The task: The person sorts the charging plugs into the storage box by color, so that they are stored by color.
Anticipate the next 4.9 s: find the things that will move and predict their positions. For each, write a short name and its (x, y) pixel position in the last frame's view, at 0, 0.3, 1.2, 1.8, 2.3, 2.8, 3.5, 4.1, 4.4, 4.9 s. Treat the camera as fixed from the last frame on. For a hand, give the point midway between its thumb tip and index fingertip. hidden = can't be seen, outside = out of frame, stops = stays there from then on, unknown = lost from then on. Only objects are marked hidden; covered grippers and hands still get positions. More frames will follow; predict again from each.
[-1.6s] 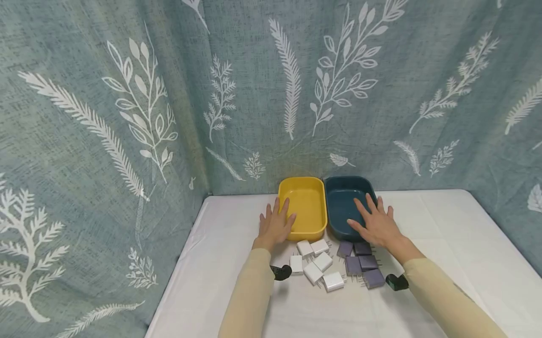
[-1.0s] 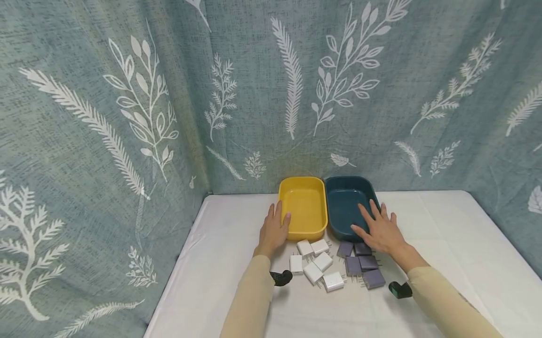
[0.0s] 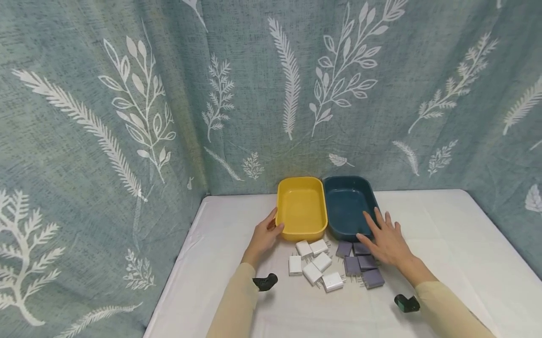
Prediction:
purple charging plug: (361, 249) (361, 249) (361, 249) (361, 249) (361, 249) (361, 249) (361, 247) (366, 248) (372, 247) (373, 248)

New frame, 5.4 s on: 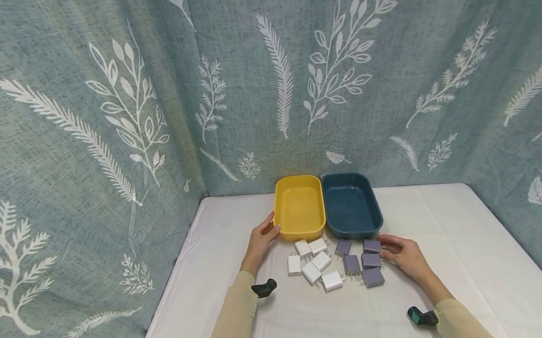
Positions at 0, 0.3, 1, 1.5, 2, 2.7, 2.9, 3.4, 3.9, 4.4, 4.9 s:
purple charging plug: (372, 246) (373, 245) (375, 246) (376, 245) (376, 245) (371, 245) (370, 245) (365, 243) (359, 245) (355, 242) (352, 236)
right hand: (364, 243) (365, 242) (367, 241) (369, 241) (369, 241) (364, 241) (363, 240) (358, 239) (351, 240) (348, 236) (345, 231)

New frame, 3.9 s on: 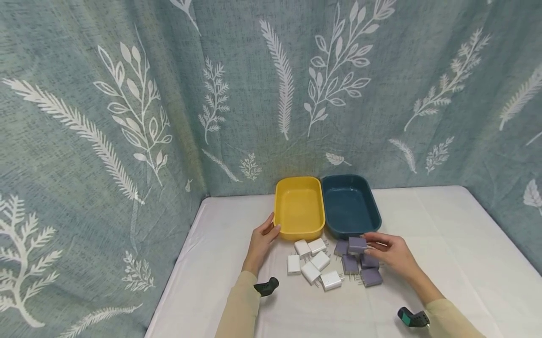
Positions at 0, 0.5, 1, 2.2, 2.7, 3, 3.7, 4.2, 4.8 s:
purple charging plug: (357, 245) (354, 243) (351, 236) (346, 225) (344, 221) (342, 219) (340, 223) stops
right hand: (350, 240) (347, 237) (344, 232) (339, 221) (338, 217) (336, 216) (336, 213) (340, 219) (346, 224)

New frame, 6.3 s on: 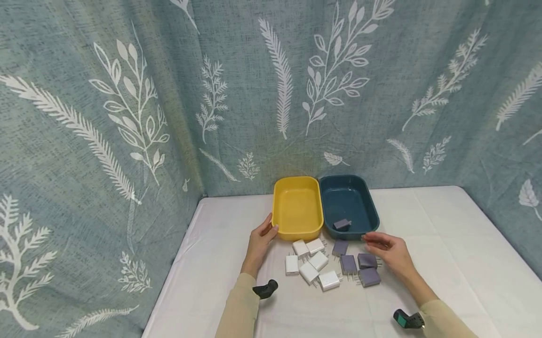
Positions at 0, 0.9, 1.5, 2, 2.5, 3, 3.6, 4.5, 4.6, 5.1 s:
right hand: (351, 238) (354, 248) (355, 250) (355, 252) (357, 251) stops

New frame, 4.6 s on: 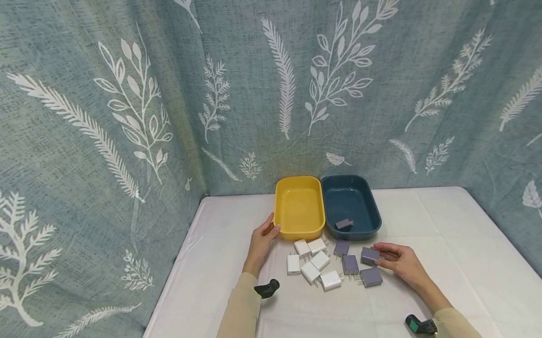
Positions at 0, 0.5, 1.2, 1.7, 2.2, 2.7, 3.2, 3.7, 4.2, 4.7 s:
purple charging plug: (370, 256) (370, 253) (369, 251) (370, 250) (369, 248) (368, 245) (367, 242) (368, 236) (369, 229) (371, 224)
right hand: (360, 250) (360, 248) (360, 247) (359, 246) (359, 244) (359, 241) (358, 238) (359, 233) (360, 227) (360, 222)

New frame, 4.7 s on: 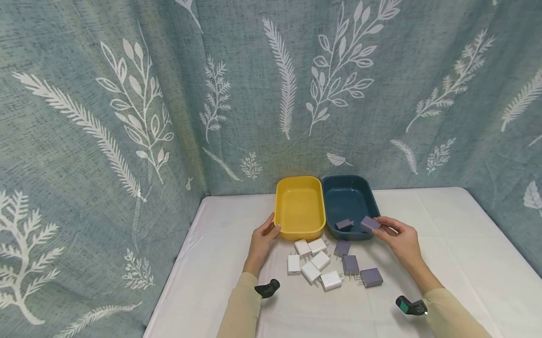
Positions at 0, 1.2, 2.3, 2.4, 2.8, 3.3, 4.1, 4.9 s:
purple charging plug: (371, 224) (358, 223) stops
right hand: (361, 223) (359, 216) (360, 223) (359, 224) (357, 228) (356, 231) (351, 238) (344, 245)

